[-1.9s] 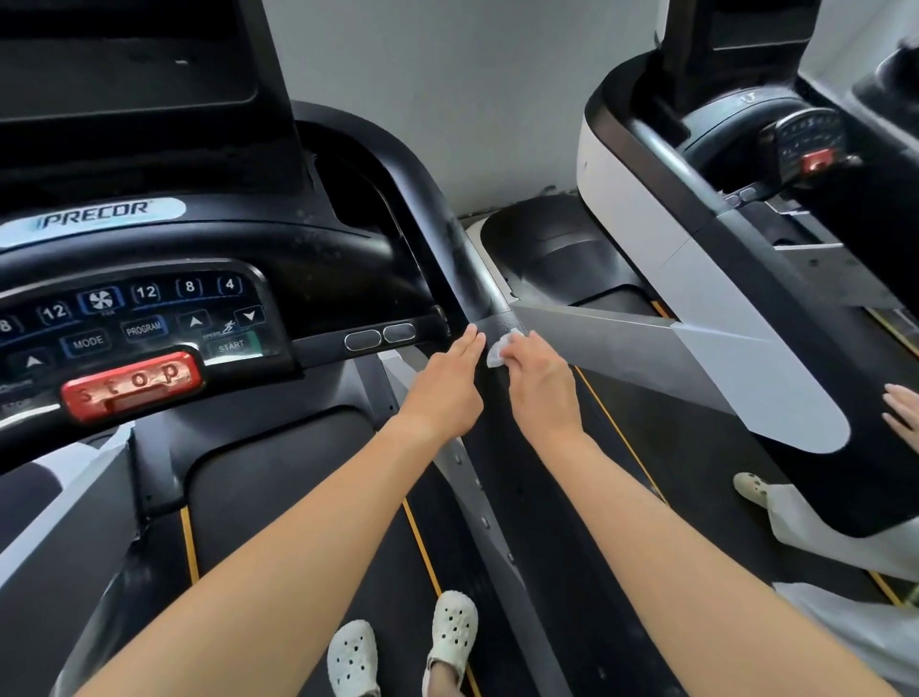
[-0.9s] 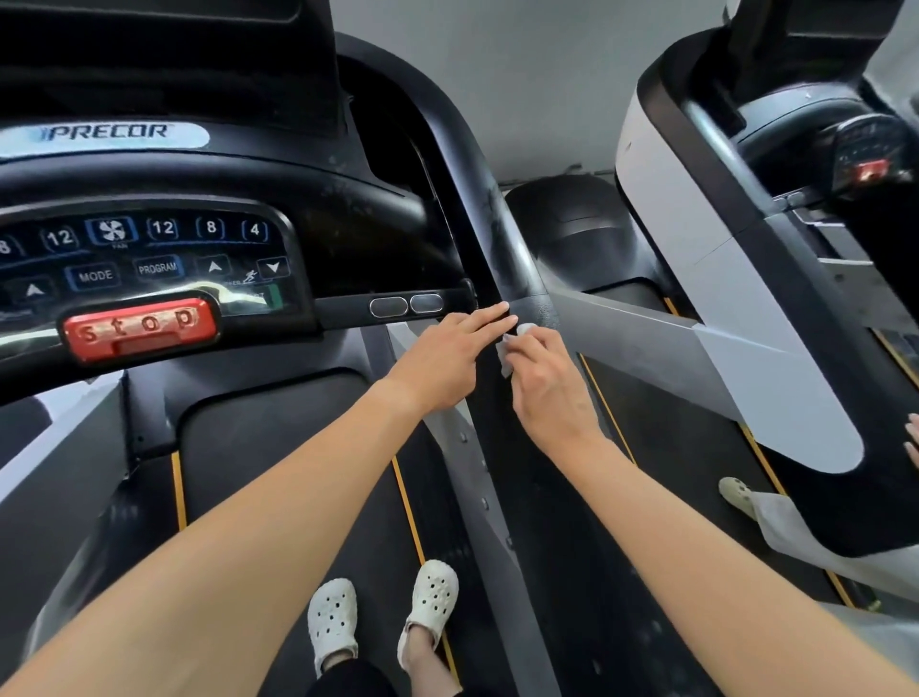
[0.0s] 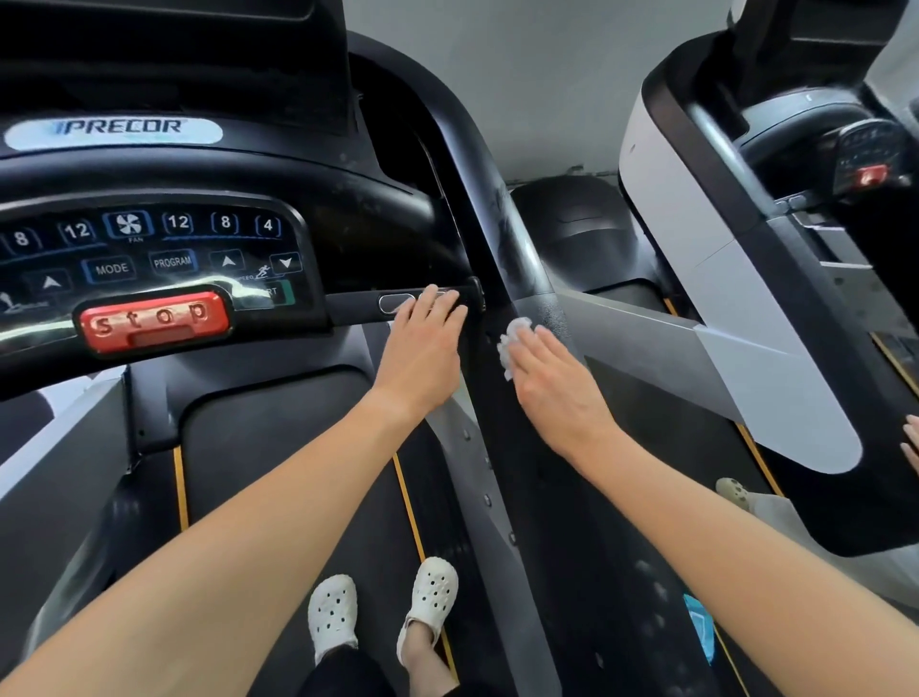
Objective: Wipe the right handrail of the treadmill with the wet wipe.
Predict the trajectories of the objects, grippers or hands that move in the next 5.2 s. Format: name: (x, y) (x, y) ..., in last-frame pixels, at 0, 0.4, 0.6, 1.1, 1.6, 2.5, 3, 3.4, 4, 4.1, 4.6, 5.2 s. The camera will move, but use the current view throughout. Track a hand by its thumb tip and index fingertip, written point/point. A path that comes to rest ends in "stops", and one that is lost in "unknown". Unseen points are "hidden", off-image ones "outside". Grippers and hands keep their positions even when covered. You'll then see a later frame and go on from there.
crumpled white wet wipe: (515, 343) (488, 372) (492, 328) (494, 333) (493, 339) (532, 367) (563, 376) (577, 356) (562, 332) (558, 346) (577, 358) (595, 382)
left hand: (442, 347)/(457, 304) (418, 346)/(435, 298) (420, 348)/(434, 299) (431, 349)/(433, 302) (433, 353)/(434, 300) (481, 376)/(488, 323) (498, 388)/(524, 334) (498, 389)/(524, 335) (493, 388)/(527, 333) (494, 386)/(526, 336) (497, 390)/(526, 334) (508, 401)/(528, 342)
right hand: (529, 365)/(520, 334) (497, 413)/(490, 376) (494, 372)/(487, 321) (481, 388)/(494, 335) (470, 390)/(489, 346) (520, 424)/(526, 374) (547, 429)/(564, 376) (548, 398)/(574, 354) (534, 363)/(548, 323) (534, 393)/(548, 348) (578, 380)/(574, 350) (572, 406)/(595, 378)

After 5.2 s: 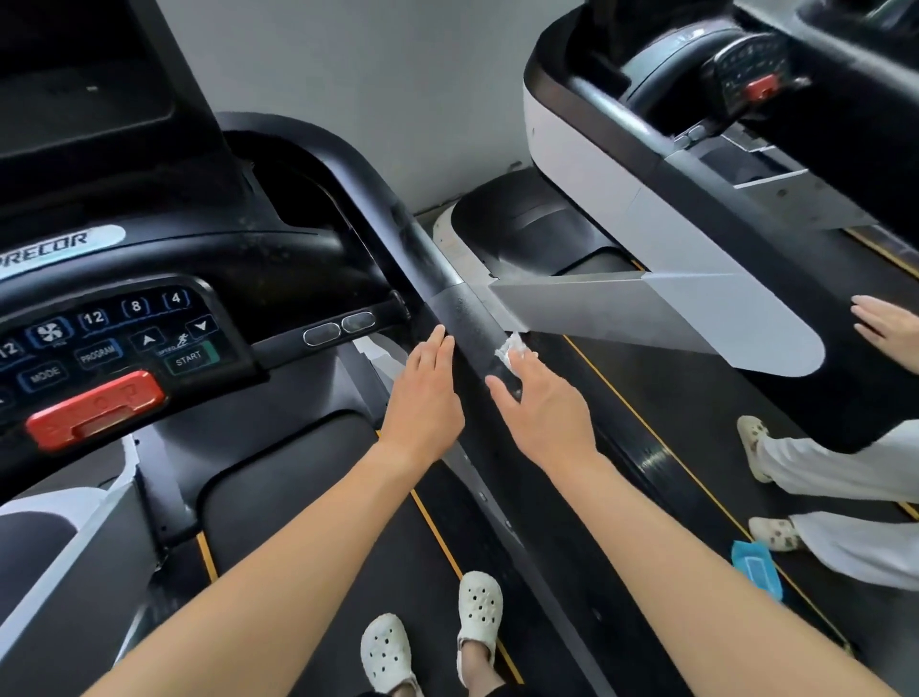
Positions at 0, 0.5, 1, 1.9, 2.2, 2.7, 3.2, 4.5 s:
crumpled white wet wipe: (511, 351) (508, 345) (489, 326) (541, 389) (521, 372) (522, 380) (516, 372) (526, 345)
left hand: (438, 392)/(443, 333) (444, 384)/(457, 330) (441, 386)/(454, 334) (492, 396)/(477, 347) (487, 398)/(475, 350) (481, 395)/(474, 350) (483, 393)/(473, 351) (519, 394)/(476, 354)
right hand: (493, 378)/(514, 348) (494, 381)/(510, 342) (495, 354)/(491, 324) (545, 416)/(546, 384) (520, 411)/(517, 373) (512, 419)/(518, 385) (510, 407)/(512, 369) (526, 377)/(520, 344)

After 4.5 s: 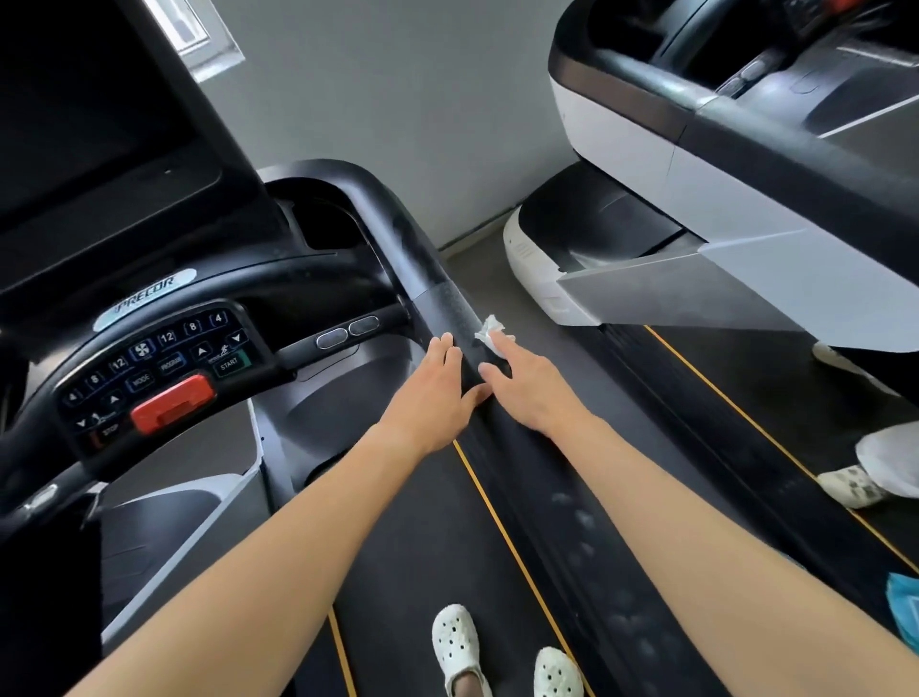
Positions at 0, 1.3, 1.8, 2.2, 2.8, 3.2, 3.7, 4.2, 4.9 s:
crumpled white wet wipe: (491, 333) (466, 309) (484, 336) (491, 349) (512, 392) (515, 388) (515, 405) (481, 424) (473, 451)
left hand: (485, 382)/(450, 346) (491, 386)/(453, 353) (489, 384)/(444, 332) (488, 384)/(457, 348) (479, 399)/(479, 365) (478, 403)/(482, 369) (474, 405)/(480, 370) (443, 410)/(469, 373) (412, 403)/(449, 359)
right hand: (487, 365)/(491, 333) (483, 327)/(466, 311) (499, 356)/(485, 336) (507, 365)/(496, 347) (520, 427)/(510, 397) (525, 415)/(519, 397) (522, 440)/(512, 408) (477, 470)/(487, 437) (471, 502)/(466, 452)

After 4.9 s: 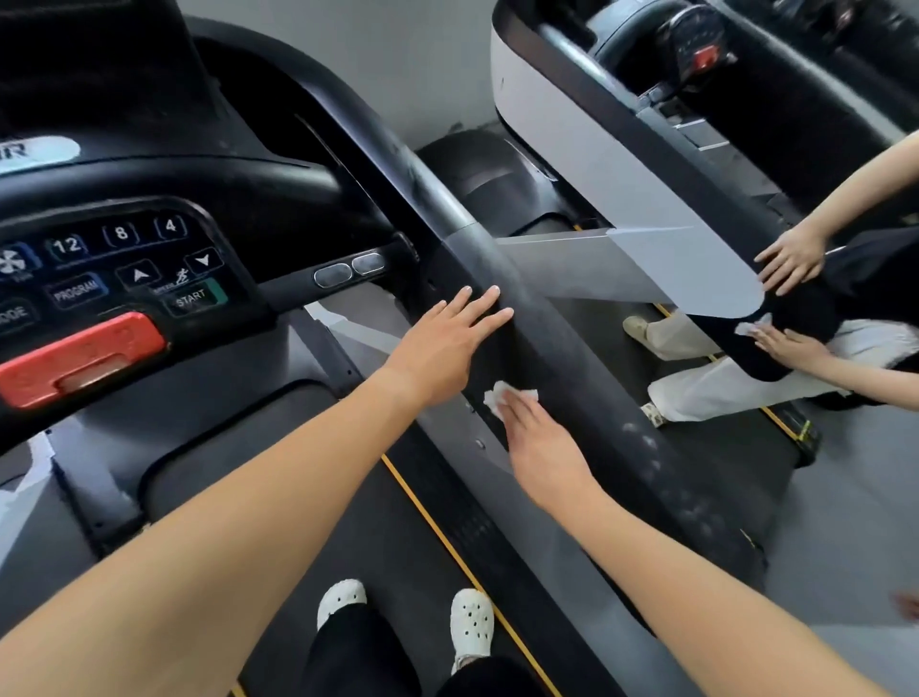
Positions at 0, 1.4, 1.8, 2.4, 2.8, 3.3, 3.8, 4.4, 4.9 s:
crumpled white wet wipe: (507, 400) (568, 351) (577, 338) (604, 369) (595, 354) (596, 362) (590, 336) (600, 352) (613, 364)
left hand: (453, 352)/(505, 304) (479, 357)/(507, 306) (524, 345)/(506, 308) (574, 380)/(554, 341) stops
right hand: (509, 449)/(500, 401) (563, 397)/(567, 350) (573, 372)/(571, 342) (614, 394)/(600, 367) (615, 367)/(602, 375) (621, 377)/(599, 362) (608, 351)/(585, 330) (627, 367)/(600, 351) (619, 387)/(604, 354)

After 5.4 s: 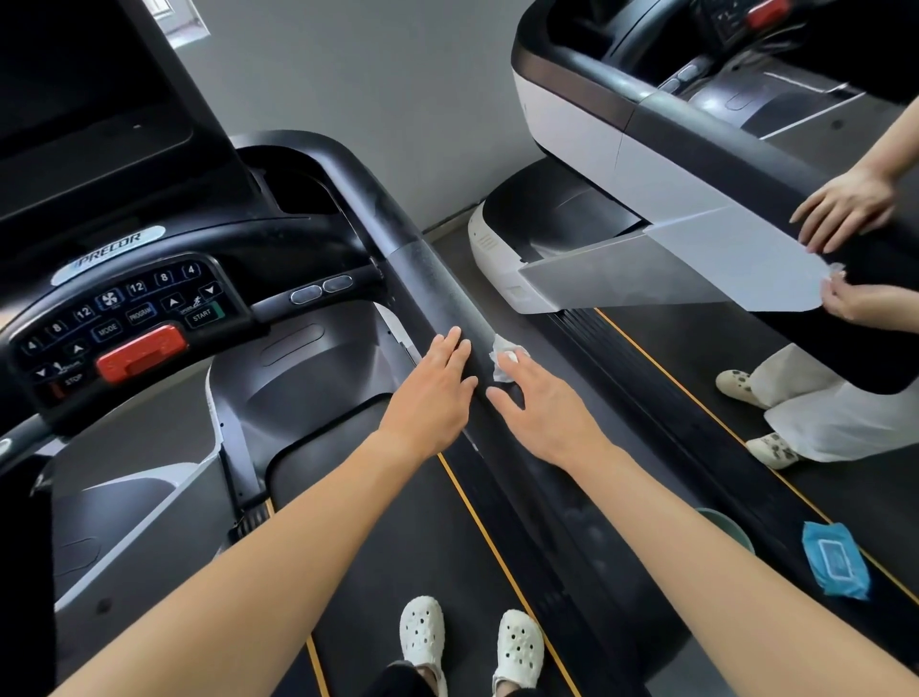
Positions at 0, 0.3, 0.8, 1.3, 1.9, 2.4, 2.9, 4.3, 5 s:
crumpled white wet wipe: (504, 359) (501, 364) (501, 388) (495, 406) (479, 397) (498, 390) (506, 388) (519, 355) (533, 404)
left hand: (470, 374)/(460, 335) (468, 388)/(465, 348) (457, 395)/(462, 352) (448, 415)/(462, 364) (444, 411)/(464, 357) (448, 408)/(467, 357) (470, 402)/(467, 365) (501, 401)/(467, 358) (500, 402)/(469, 367)
right hand: (495, 386)/(502, 349) (490, 404)/(498, 362) (476, 440)/(500, 384) (485, 447)/(496, 400) (473, 444)/(476, 393) (481, 433)/(493, 372) (488, 428)/(512, 366) (534, 366)/(523, 358) (558, 437)/(535, 394)

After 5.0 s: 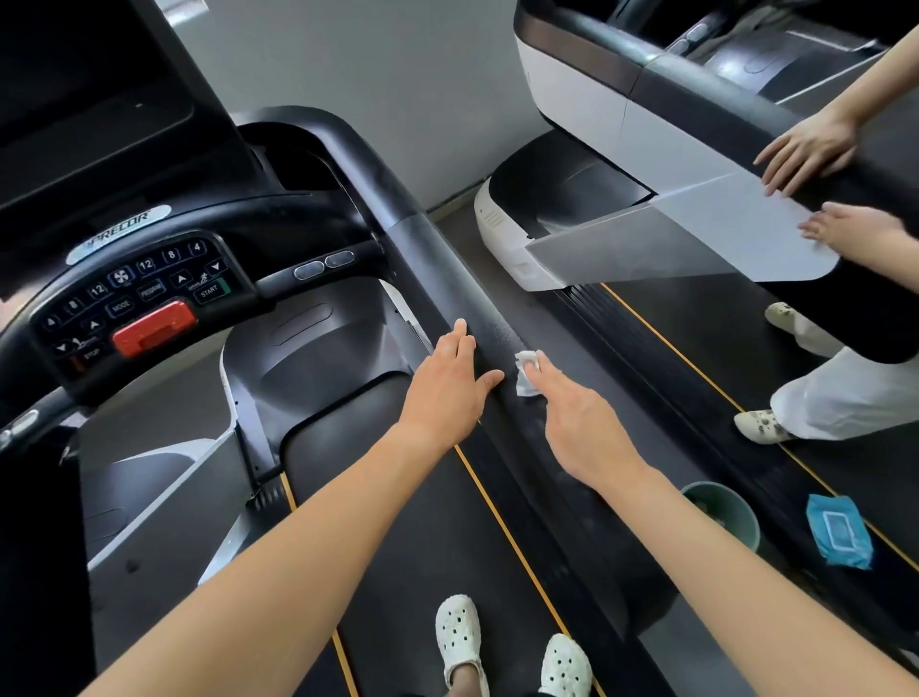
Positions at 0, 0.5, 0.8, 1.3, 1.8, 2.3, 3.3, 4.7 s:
crumpled white wet wipe: (528, 372) (522, 394) (494, 366) (476, 382) (474, 404) (462, 394) (472, 404) (513, 380)
left hand: (496, 370)/(466, 337) (467, 376)/(464, 335) (461, 379)/(466, 336) (450, 381)/(464, 338) (431, 383)/(447, 339) (437, 396)/(438, 347) (437, 388)/(441, 346) (464, 406)/(471, 353)
right hand: (553, 404)/(530, 362) (544, 432)/(513, 393) (512, 401)/(484, 361) (480, 420)/(473, 385) (483, 443)/(469, 400) (475, 438)/(454, 394) (474, 458)/(467, 407) (496, 430)/(507, 370)

